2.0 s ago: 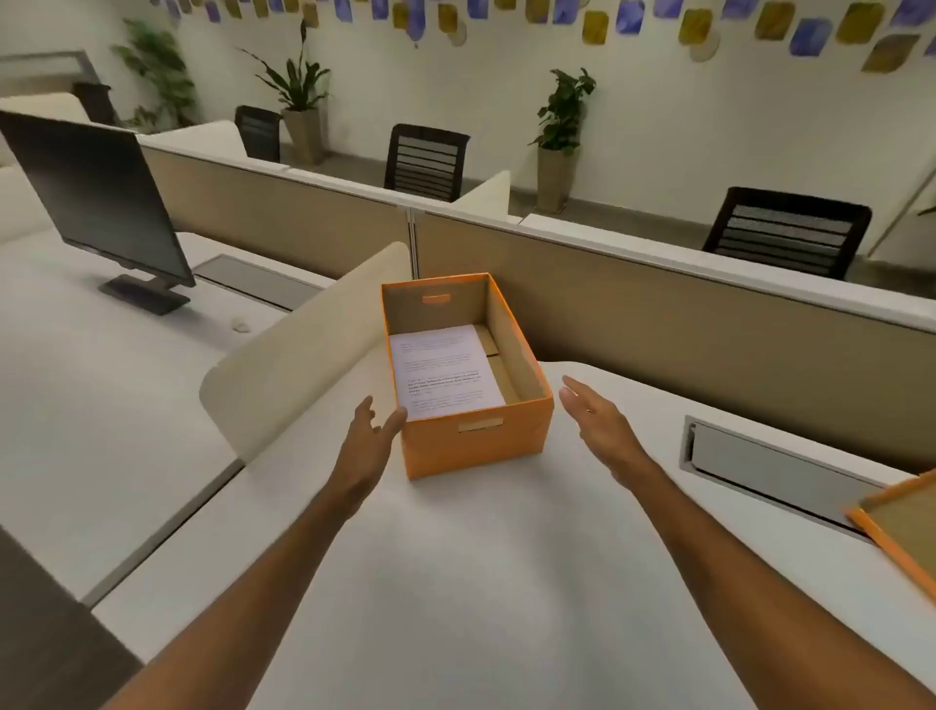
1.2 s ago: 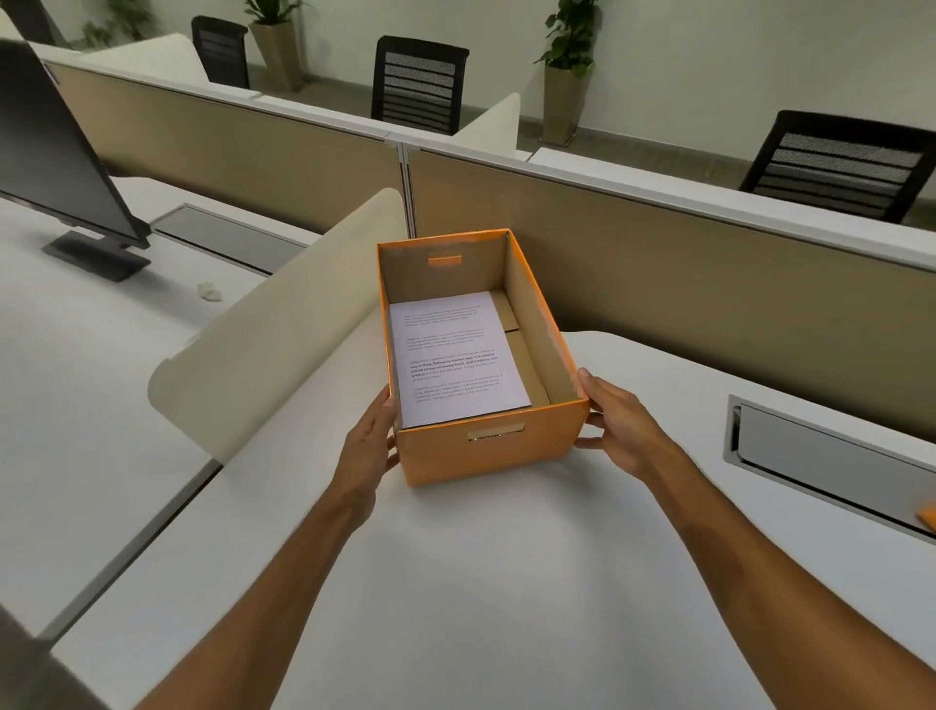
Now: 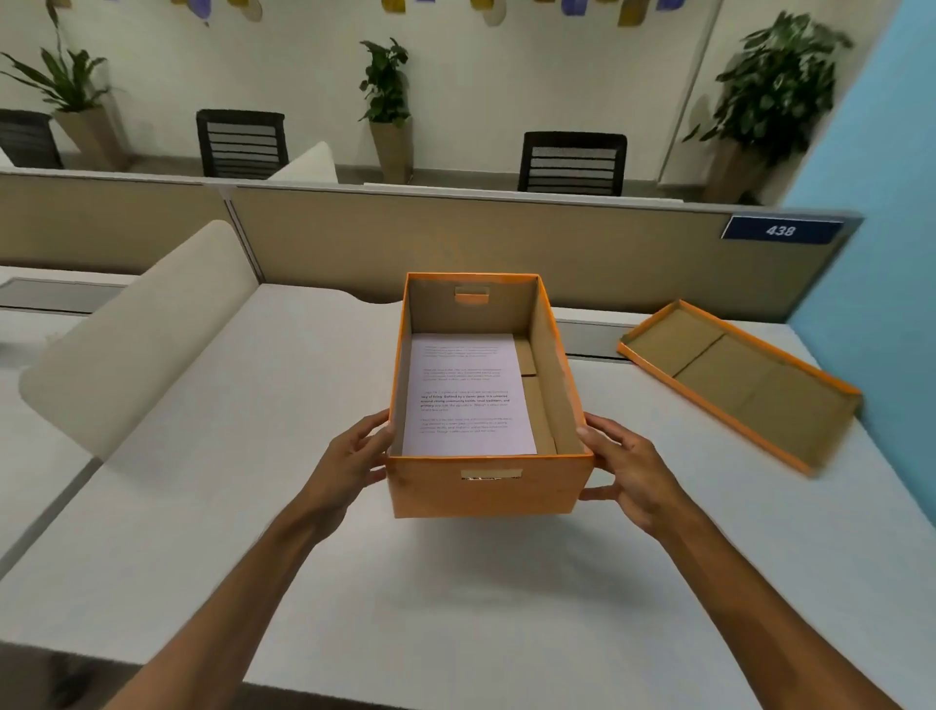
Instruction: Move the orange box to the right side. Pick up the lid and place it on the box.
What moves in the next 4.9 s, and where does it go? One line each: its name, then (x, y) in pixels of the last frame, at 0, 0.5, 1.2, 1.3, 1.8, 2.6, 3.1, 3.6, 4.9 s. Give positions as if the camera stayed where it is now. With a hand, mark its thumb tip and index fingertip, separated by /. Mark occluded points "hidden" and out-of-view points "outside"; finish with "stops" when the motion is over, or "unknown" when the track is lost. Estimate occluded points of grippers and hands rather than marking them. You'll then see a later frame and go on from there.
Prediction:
orange cardboard box: (483, 395) (523, 481) (522, 499) (463, 489) stops
orange box lid: (740, 384) (740, 384) (740, 384) (740, 384) (740, 384) (740, 384) (740, 384) (685, 391) (713, 285)
left hand: (396, 419)/(400, 405) (409, 543)/(417, 506) (418, 594)/(417, 554) (418, 584)/(409, 544) (573, 560)/(568, 499) (825, 497)/(793, 456) (760, 439)/(728, 433) (745, 415)/(748, 418) (935, 368)/(873, 351)
right hand: (580, 424)/(576, 411) (633, 573)/(624, 543) (638, 622)/(636, 590) (640, 618)/(637, 587) (711, 601)/(703, 578) (899, 518)/(880, 506) (858, 468)/(846, 461) (820, 450)/(825, 446) (902, 419)/(907, 399)

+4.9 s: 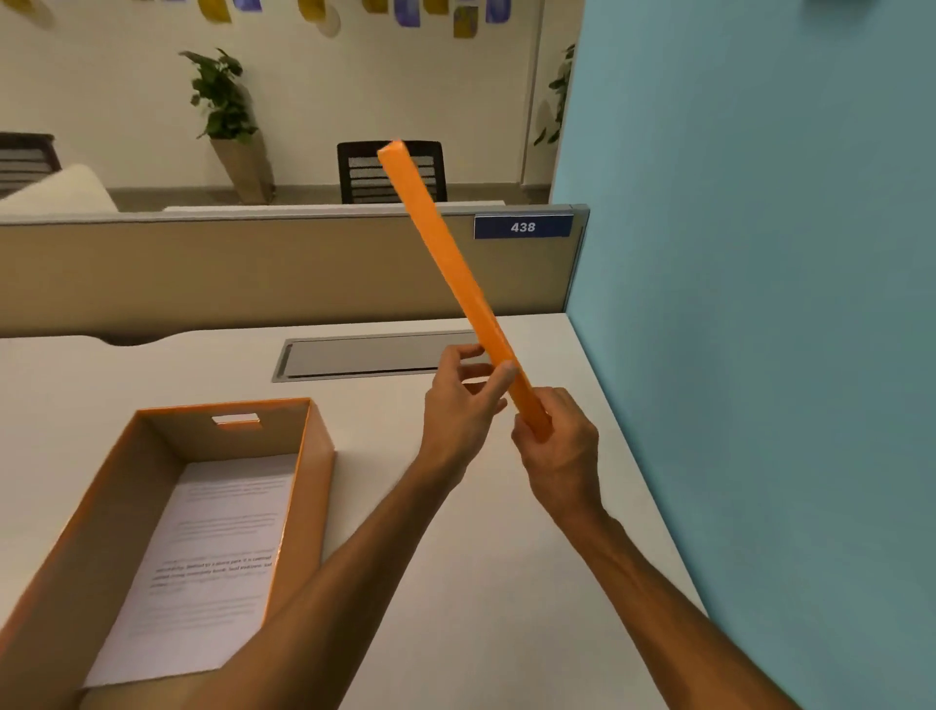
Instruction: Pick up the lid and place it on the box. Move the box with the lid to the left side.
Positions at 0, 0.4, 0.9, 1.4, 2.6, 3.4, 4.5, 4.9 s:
orange box lid: (464, 285) (494, 301) (369, 346) (222, 453) (187, 559) (210, 552) (241, 571) (220, 560)
left hand: (513, 359)/(487, 346) (417, 412)/(385, 392) (193, 444)/(208, 440) outside/(2, 553) outside (18, 569)/(38, 538) (103, 440)/(112, 447) (46, 517)/(71, 500)
right hand: (507, 411)/(522, 389) (564, 401)/(578, 369) (439, 444)/(466, 405) (262, 551)/(299, 524) (226, 654)/(266, 616) (234, 541)/(276, 492) (271, 422)/(304, 398) (259, 494)/(300, 465)

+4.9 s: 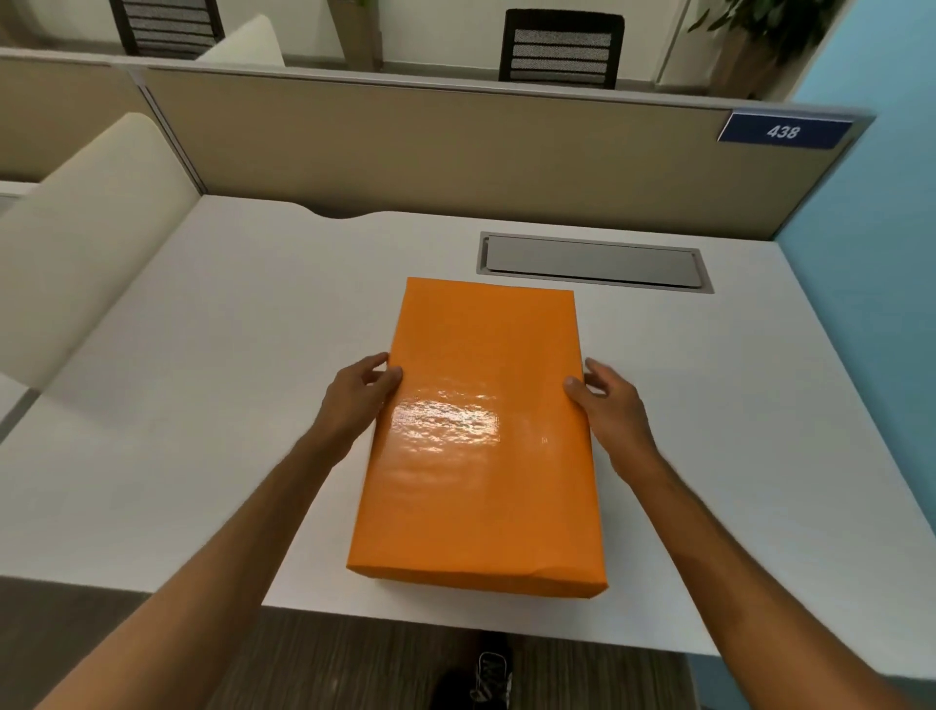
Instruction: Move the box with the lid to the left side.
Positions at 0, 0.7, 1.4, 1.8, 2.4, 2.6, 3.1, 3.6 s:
orange cardboard box: (477, 587) (469, 584) (376, 515) (267, 451) (168, 348) (166, 334) (162, 320) (156, 315)
orange box lid: (483, 427) (472, 429) (354, 362) (253, 315) (173, 234) (170, 226) (168, 218) (164, 210)
left hand: (398, 363)/(395, 353) (385, 447)/(371, 407) (253, 393)/(239, 367) (151, 330)/(151, 311) (87, 230)/(104, 231) (90, 229)/(108, 229) (90, 213)/(111, 220) (80, 201)/(95, 217)
right hand: (568, 377)/(585, 357) (566, 459)/(577, 425) (447, 372)/(463, 345) (334, 326)/(362, 308) (232, 246)/(271, 241) (223, 238)/(261, 233) (217, 226)/(253, 221) (213, 219)/(255, 220)

